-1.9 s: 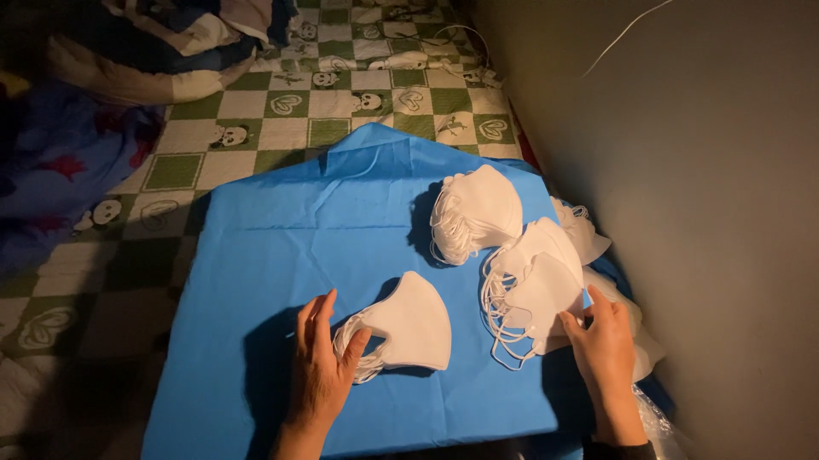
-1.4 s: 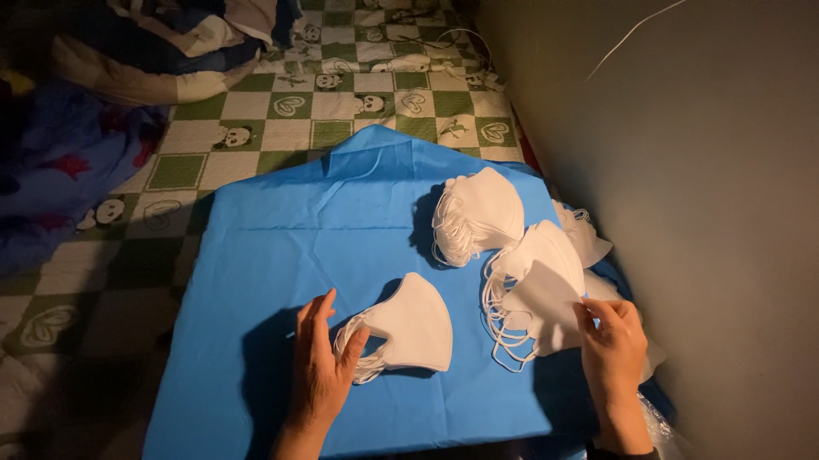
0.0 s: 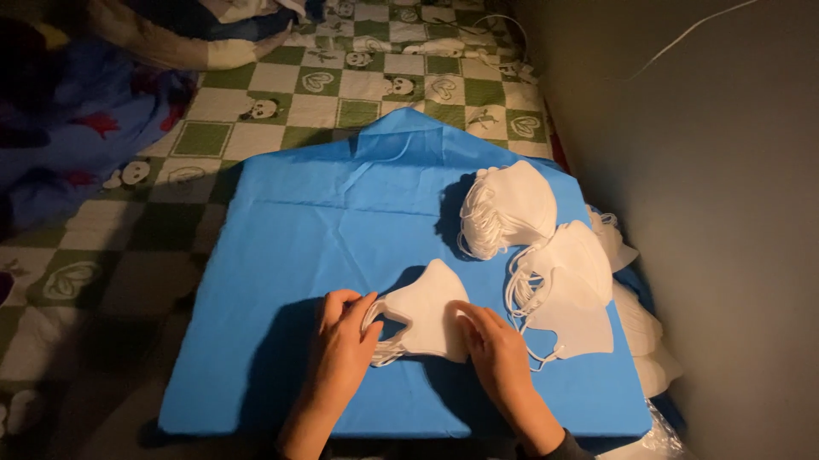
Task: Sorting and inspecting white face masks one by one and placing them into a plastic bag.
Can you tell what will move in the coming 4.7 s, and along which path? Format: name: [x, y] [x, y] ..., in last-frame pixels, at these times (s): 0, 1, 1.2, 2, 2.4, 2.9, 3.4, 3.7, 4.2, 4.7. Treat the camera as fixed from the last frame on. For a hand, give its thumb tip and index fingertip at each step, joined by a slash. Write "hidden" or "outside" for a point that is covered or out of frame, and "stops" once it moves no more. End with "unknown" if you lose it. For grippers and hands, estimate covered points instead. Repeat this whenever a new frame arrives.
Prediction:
white face mask: [575, 318] [567, 317] [575, 325] [444, 313] [437, 310] [447, 309] hidden hidden hidden hidden
neat stack of white face masks: [422, 319] [422, 319] [422, 319] [422, 319] [422, 319] [424, 316] [425, 320] [436, 352] [429, 377] [430, 356]
left hand: [377, 329]/[372, 297] [383, 322]/[363, 290] [383, 322]/[363, 289] [388, 307]/[387, 284] [390, 308]/[387, 287] [425, 301]/[398, 273] [423, 314]/[406, 293] [418, 374]/[416, 307] [421, 373]/[412, 349] [420, 383]/[414, 333]
right hand: [461, 326]/[457, 307] [586, 327]/[604, 305] [600, 335]/[603, 327] [482, 334]/[484, 286] [470, 326]/[476, 284] [448, 337]/[470, 296] [446, 342]/[474, 293] [454, 380]/[456, 324] [454, 414]/[453, 353] [452, 409]/[461, 333]

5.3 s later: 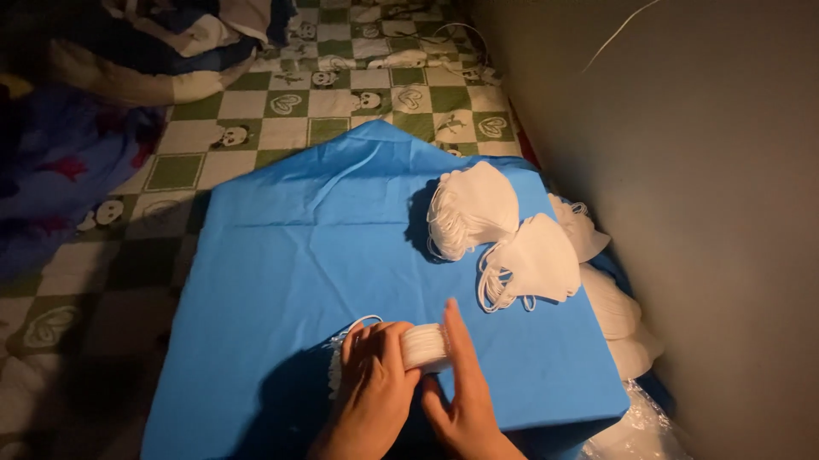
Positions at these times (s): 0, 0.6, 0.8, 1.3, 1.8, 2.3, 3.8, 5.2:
neat stack of white face masks: [420, 346] [419, 349] [420, 351] [420, 356] [403, 366] [407, 374] [420, 345] [422, 347]
left hand: [417, 374]/[409, 329] [417, 373]/[409, 337] [412, 375]/[409, 342] [413, 374]/[405, 346] [389, 386]/[385, 352] [390, 389]/[393, 356] [358, 372]/[351, 329] [311, 384]/[309, 367]
right hand: [429, 392]/[443, 319] [437, 394]/[442, 314] [443, 396]/[457, 313] [437, 405]/[450, 322] [436, 407]/[439, 318] [422, 398]/[415, 339] [448, 343]/[454, 296] unknown

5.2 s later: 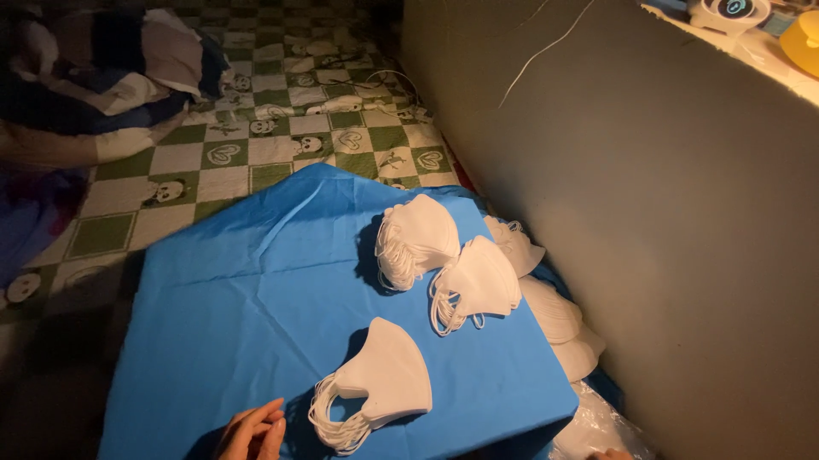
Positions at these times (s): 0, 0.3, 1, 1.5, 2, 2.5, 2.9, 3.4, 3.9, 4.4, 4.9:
neat stack of white face masks: [384, 377] [384, 377] [384, 377] [384, 377] [381, 373] [383, 380] [379, 385] [383, 380] [368, 414] [347, 391] [344, 390]
clear plastic bag: hidden hidden [429, 351] [312, 300] [267, 312] [261, 322] [259, 325] [283, 322] [321, 318] [319, 316] [321, 308]
left hand: [280, 428]/[276, 409] [280, 423]/[280, 402] [352, 377]/[357, 338] [290, 368]/[278, 360] [324, 356]/[311, 344] [274, 353]/[241, 317] [262, 350]/[261, 342] [268, 369]/[281, 345] [323, 361]/[330, 341] [315, 360]/[324, 348] [331, 356]/[330, 347]

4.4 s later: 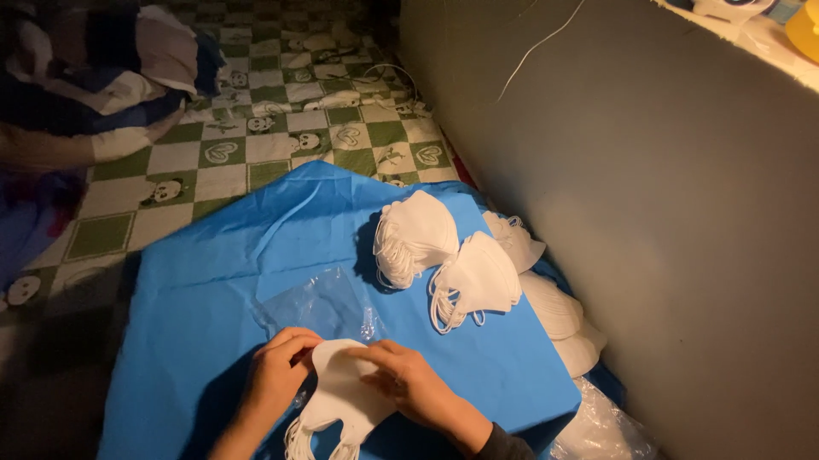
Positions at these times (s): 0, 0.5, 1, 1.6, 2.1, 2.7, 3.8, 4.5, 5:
neat stack of white face masks: [343, 390] [340, 388] [339, 384] [334, 384] [327, 379] [320, 378] [321, 370] [322, 371] [330, 361]
left hand: [312, 359]/[321, 347] [328, 354]/[327, 345] [321, 377]/[297, 333] [313, 388]/[268, 350] [305, 381]/[277, 349] [301, 377]/[284, 354] [285, 388]/[289, 368] [295, 391]/[293, 359] [299, 416]/[299, 367]
right hand: [371, 381]/[347, 350] [372, 378]/[349, 350] [355, 370]/[342, 345] [351, 371]/[339, 344] [353, 438]/[332, 349] [354, 370]/[334, 344] [359, 359]/[336, 327] [355, 358]/[338, 328] [360, 352]/[317, 338]

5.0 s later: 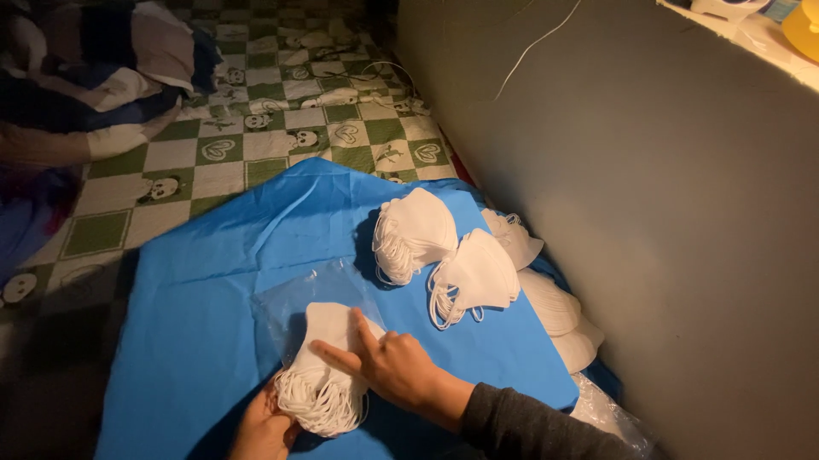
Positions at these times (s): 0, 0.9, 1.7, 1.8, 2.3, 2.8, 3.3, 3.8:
neat stack of white face masks: [328, 363] [335, 331] [315, 315] [314, 317] [299, 317] stops
clear plastic bag: [317, 304] [322, 310] [306, 320] [307, 321] [293, 329] [293, 329] [293, 329] [299, 324]
left hand: [297, 419]/[297, 370] [331, 407]/[322, 353] [331, 416]/[296, 352] [329, 413]/[287, 356] [330, 367]/[295, 308] [319, 384]/[292, 328] [348, 427]/[320, 379] [290, 373]/[281, 379]
right hand: [358, 354]/[315, 340] [363, 338]/[323, 311] [340, 345]/[308, 303] [340, 341]/[315, 304] [349, 362]/[333, 318] [370, 367]/[354, 331] [388, 374]/[362, 349] [369, 328]/[369, 327]

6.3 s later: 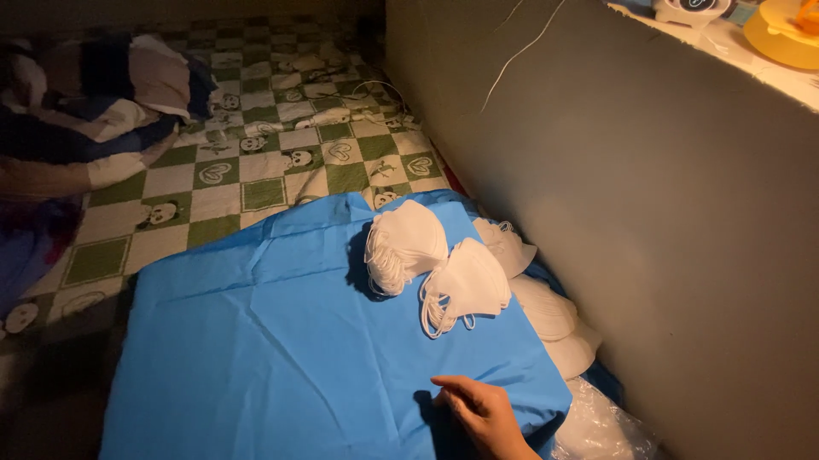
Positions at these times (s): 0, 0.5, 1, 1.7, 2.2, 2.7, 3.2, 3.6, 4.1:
thick pile of white face masks: [406, 245] [406, 245] [406, 245] [406, 245] [393, 244] [390, 245] [392, 225] [457, 294] [454, 293]
right hand: [451, 400]/[434, 383] [449, 409]/[432, 383] [466, 380]/[454, 365] [424, 224]/[451, 214] [402, 243]/[419, 238] [399, 246]/[406, 240] [413, 237]/[407, 203] [470, 291]/[471, 265] [470, 295]/[484, 266]

